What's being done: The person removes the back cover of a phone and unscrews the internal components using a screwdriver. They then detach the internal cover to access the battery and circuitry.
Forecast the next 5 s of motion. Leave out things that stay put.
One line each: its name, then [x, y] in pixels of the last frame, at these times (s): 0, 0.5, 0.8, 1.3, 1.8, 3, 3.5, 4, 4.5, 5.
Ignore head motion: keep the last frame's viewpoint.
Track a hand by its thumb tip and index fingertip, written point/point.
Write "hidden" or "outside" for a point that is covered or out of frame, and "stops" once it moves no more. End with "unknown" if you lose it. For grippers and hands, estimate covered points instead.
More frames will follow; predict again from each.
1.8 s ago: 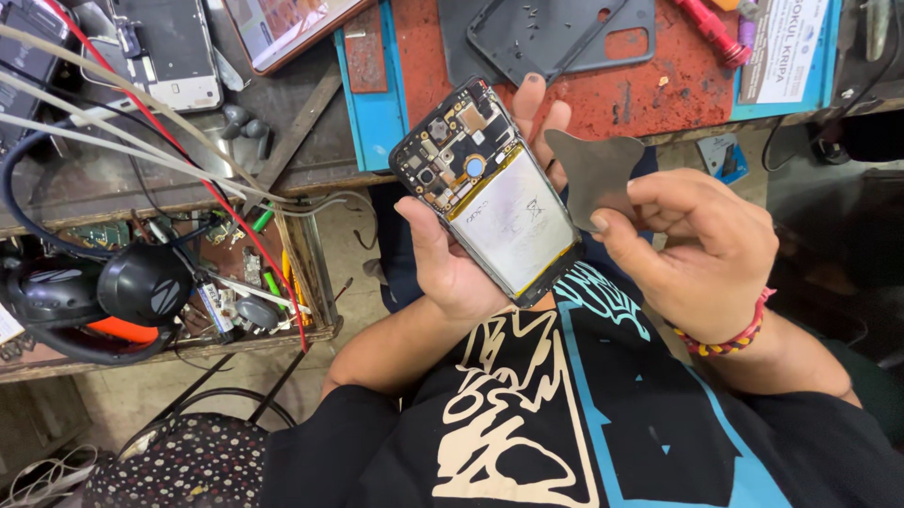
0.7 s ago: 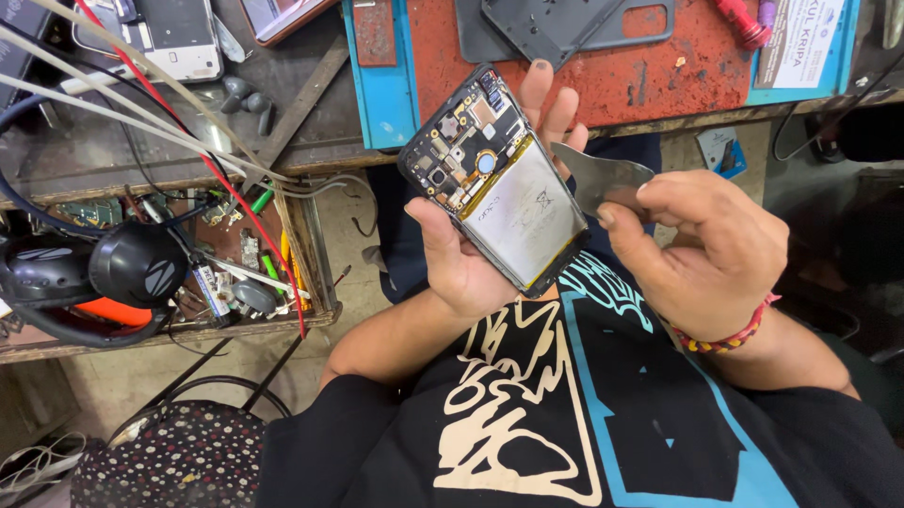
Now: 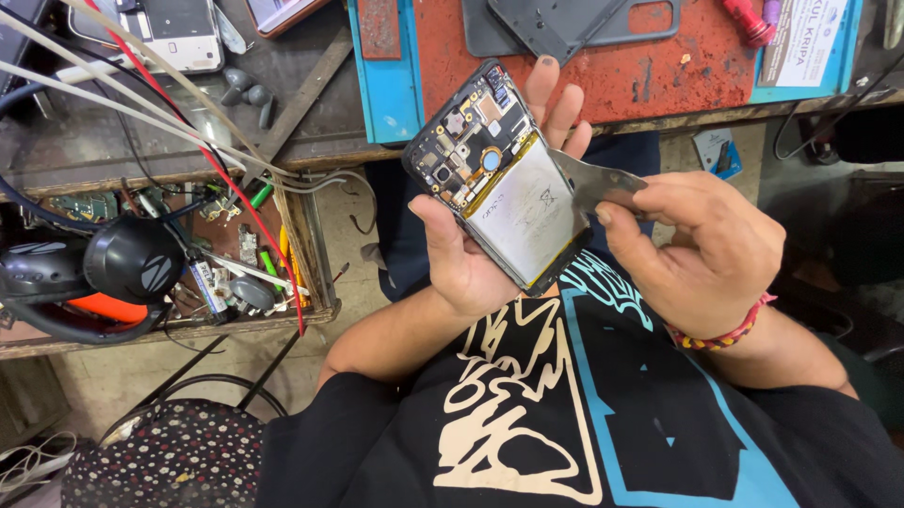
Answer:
opened smartphone: [494, 178] [509, 183] [510, 184] [521, 184] [519, 188] [536, 205] [549, 193] [547, 201] [541, 193] [540, 200]
flat metal pry tool: [596, 185] [588, 167] [607, 160] [591, 189] [604, 160] [628, 135] [609, 168] [635, 163] [612, 160] [636, 161]
silver phone battery: [525, 210] [537, 218] [536, 222] [551, 220] [545, 227] [555, 244] [565, 229] [561, 241] [557, 229] [552, 241]
left hand: [407, 203]/[510, 81] [432, 217]/[522, 95] [422, 200]/[532, 90] [444, 218]/[533, 96] [428, 191]/[547, 105] [460, 212]/[563, 184] [481, 190]/[580, 118] [468, 175]/[587, 133] [473, 193]/[572, 126] [458, 174]/[569, 171]
right hand: [606, 205]/[644, 190] [602, 197]/[629, 178] [616, 200]/[635, 176] [604, 191]/[630, 189] [623, 192]/[637, 166] [637, 179]/[655, 157] [619, 193]/[647, 180] [634, 202]/[650, 189] [620, 199]/[637, 178] [634, 208]/[649, 185]

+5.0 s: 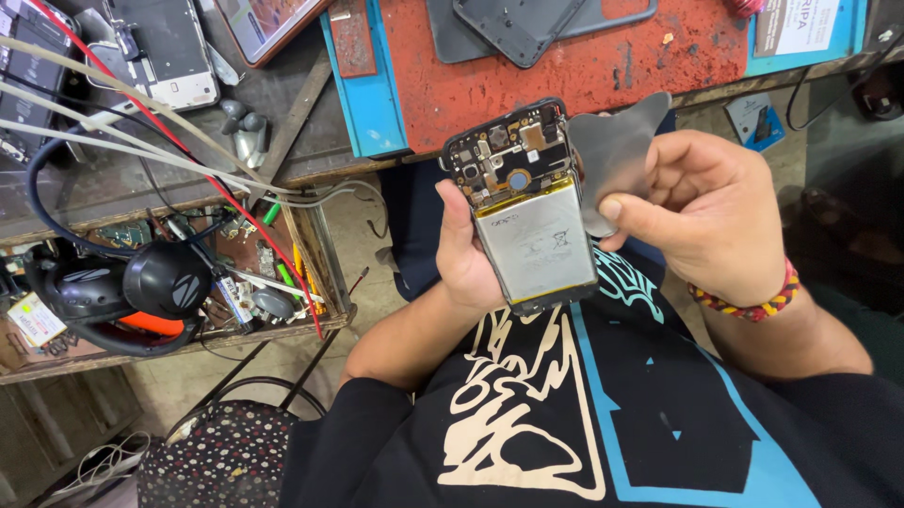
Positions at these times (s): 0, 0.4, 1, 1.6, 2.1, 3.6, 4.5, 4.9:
opened smartphone: [521, 203] [520, 201] [524, 211] [531, 207] [535, 212] [528, 198] [540, 205] [555, 221]
flat metal pry tool: [614, 155] [600, 176] [601, 156] [610, 164] [627, 169] [683, 42] outside outside
silver phone battery: [537, 243] [539, 237] [544, 245] [548, 241] [550, 251] [542, 232] [537, 269] [549, 279]
left hand: [439, 185]/[548, 171] [443, 194]/[568, 146] [447, 220]/[552, 144] [460, 202]/[572, 129] [458, 199]/[581, 170] [463, 210]/[569, 161] [494, 231]/[574, 173] [521, 234]/[568, 169]
right hand: [617, 203]/[630, 179] [609, 212]/[634, 192] [614, 192]/[635, 172] [624, 205]/[645, 182] [621, 209]/[627, 193] [687, 84]/[735, 8] [559, 237]/[542, 227] [564, 245]/[556, 244]

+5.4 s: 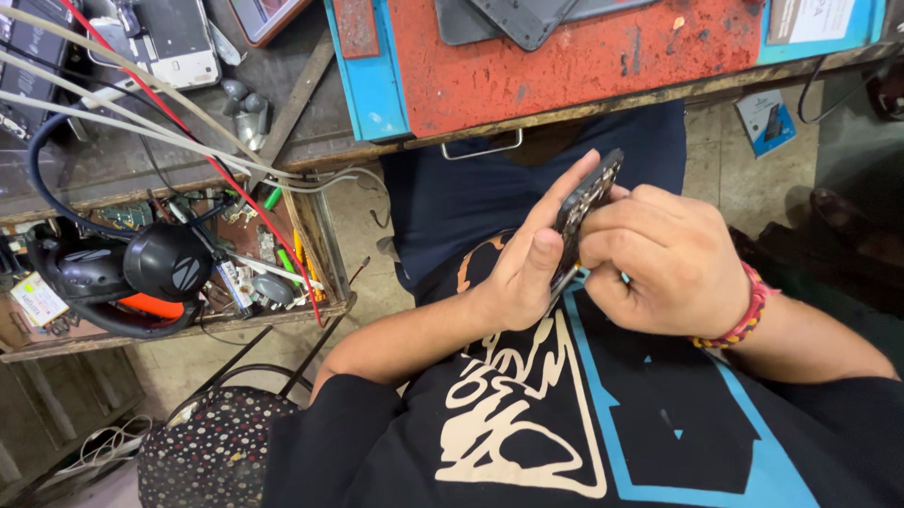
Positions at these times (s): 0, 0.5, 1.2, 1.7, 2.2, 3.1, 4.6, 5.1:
opened smartphone: [579, 219] [582, 226] [538, 213] [532, 205] [522, 200] [557, 164] [539, 208] [553, 204]
silver phone battery: [564, 281] [574, 286] [752, 294] [802, 14] hidden hidden hidden hidden
short orange flex cable: hidden hidden [527, 232] [519, 226] [509, 219] hidden [531, 232] [541, 228]
left hand: [546, 239]/[589, 166] [537, 240]/[589, 162] [458, 174]/[580, 185] [448, 163]/[569, 165] [436, 157]/[562, 154] [570, 204]/[508, 106] [456, 186]/[608, 173] [489, 200]/[600, 191]
right hand: [597, 250]/[592, 250] [609, 291]/[601, 277] [747, 301]/[766, 282] [763, 102]/[789, 56] [745, 34]/outside [602, 256]/[604, 183] [564, 213]/[570, 194] [549, 206]/[556, 192]

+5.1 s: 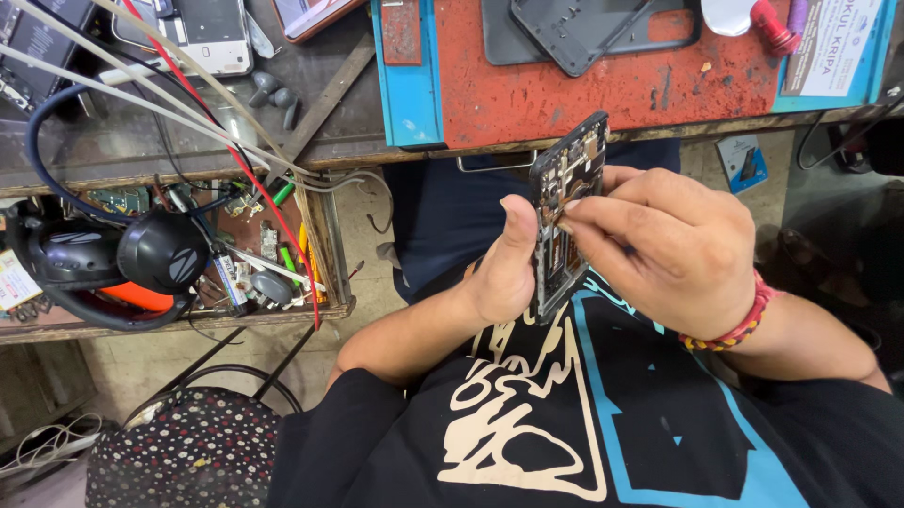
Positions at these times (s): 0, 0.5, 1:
short orange flex cable: [557, 236] [565, 242] [575, 259]
left hand: [507, 205]/[609, 206] [526, 203]/[591, 248] [491, 165]/[618, 188]
right hand: [570, 214]/[581, 201] [582, 224]/[595, 212] [598, 281]/[613, 270]

